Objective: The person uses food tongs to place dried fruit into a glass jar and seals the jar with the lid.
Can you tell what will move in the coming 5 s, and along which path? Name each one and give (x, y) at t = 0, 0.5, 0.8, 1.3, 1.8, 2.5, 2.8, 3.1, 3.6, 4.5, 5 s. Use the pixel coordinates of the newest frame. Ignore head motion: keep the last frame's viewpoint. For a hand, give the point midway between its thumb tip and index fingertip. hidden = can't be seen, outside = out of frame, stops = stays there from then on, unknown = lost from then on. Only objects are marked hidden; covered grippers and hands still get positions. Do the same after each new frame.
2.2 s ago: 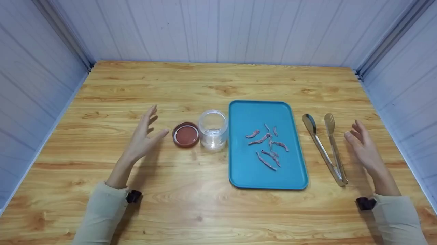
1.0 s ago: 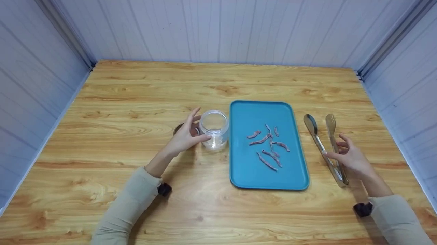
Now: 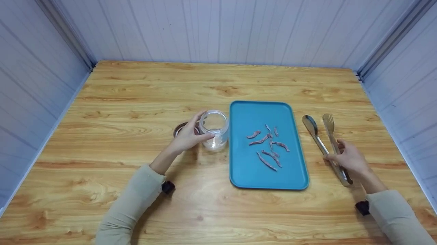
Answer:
metal food tongs: (326, 150) (324, 147) (327, 143) (332, 140) (331, 138) (322, 151) (315, 154) (313, 154) (312, 152) (314, 149) (316, 142)
bent dried fruit strip: (281, 144) (281, 144) (281, 144) (281, 144) (281, 144) (281, 144) (281, 144) (281, 144) (276, 143) (280, 140) (280, 132)
right hand: (328, 146) (325, 146) (332, 143) (338, 140) (339, 137) (329, 149) (325, 154) (323, 155) (320, 156) (323, 154) (325, 148)

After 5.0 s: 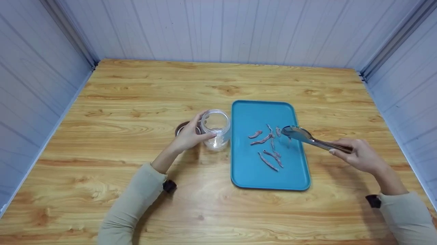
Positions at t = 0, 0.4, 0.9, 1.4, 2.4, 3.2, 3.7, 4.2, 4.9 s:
metal food tongs: (318, 143) (315, 135) (303, 126) (283, 122) (249, 119) (275, 119) (293, 124) (307, 132) (306, 137)
bent dried fruit strip: (282, 132) (279, 124) (265, 117) (246, 113) (219, 119) hidden hidden hidden hidden
right hand: (327, 149) (325, 140) (312, 130) (291, 124) (257, 121) (283, 119) (303, 124) (314, 133) (310, 140)

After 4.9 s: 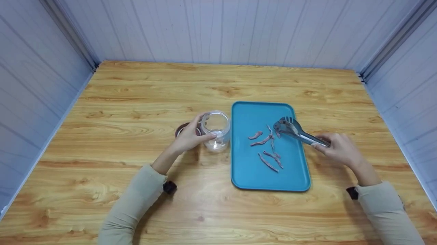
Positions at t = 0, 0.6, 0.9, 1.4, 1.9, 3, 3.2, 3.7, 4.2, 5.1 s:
metal food tongs: (307, 138) (305, 140) (305, 140) (306, 140) (307, 138) (290, 122) (286, 121) (275, 118) (261, 118) (246, 123)
right hand: (311, 141) (310, 144) (310, 144) (311, 145) (312, 141) (299, 126) (295, 125) (285, 122) (272, 121) (254, 124)

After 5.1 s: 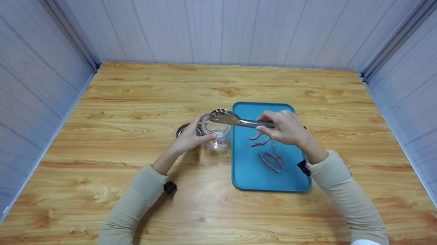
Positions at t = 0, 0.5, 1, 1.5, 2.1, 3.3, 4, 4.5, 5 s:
metal food tongs: (246, 123) (262, 120) (284, 126) (296, 133) (297, 136) (299, 138) (300, 134) (298, 124) (285, 118)
right hand: (255, 125) (271, 121) (293, 126) (304, 135) (303, 139) (304, 142) (307, 138) (305, 129) (294, 122)

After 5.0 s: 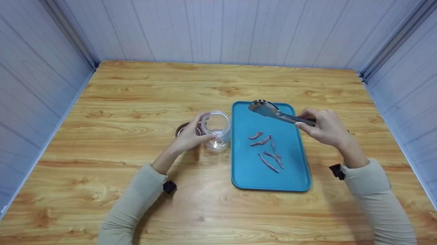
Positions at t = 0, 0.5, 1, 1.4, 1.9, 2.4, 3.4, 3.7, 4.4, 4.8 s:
metal food tongs: (285, 118) (270, 115) (254, 117) (245, 120) (246, 121) (268, 120) (301, 137) (302, 141) stops
right hand: (294, 122) (282, 119) (265, 121) (254, 122) (255, 123) (279, 121) (310, 138) (310, 143) (308, 147) (308, 148)

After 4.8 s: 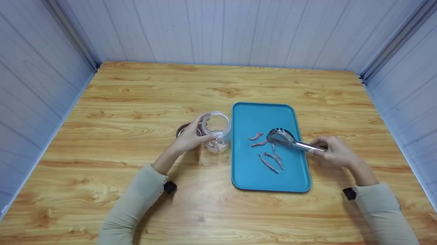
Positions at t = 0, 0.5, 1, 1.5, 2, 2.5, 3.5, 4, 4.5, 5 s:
metal food tongs: (302, 145) (303, 144) (305, 138) (300, 127) (287, 119) (272, 113) (245, 111) (246, 113) (260, 119) (280, 129)
long dried fruit strip: (274, 149) (275, 149) (277, 142) (271, 132) (260, 124) (244, 120) (218, 117) (216, 132) hidden hidden
right hand: (308, 149) (309, 147) (312, 141) (308, 132) (297, 122) (282, 116) (254, 115) (255, 116) (269, 119) (290, 128)

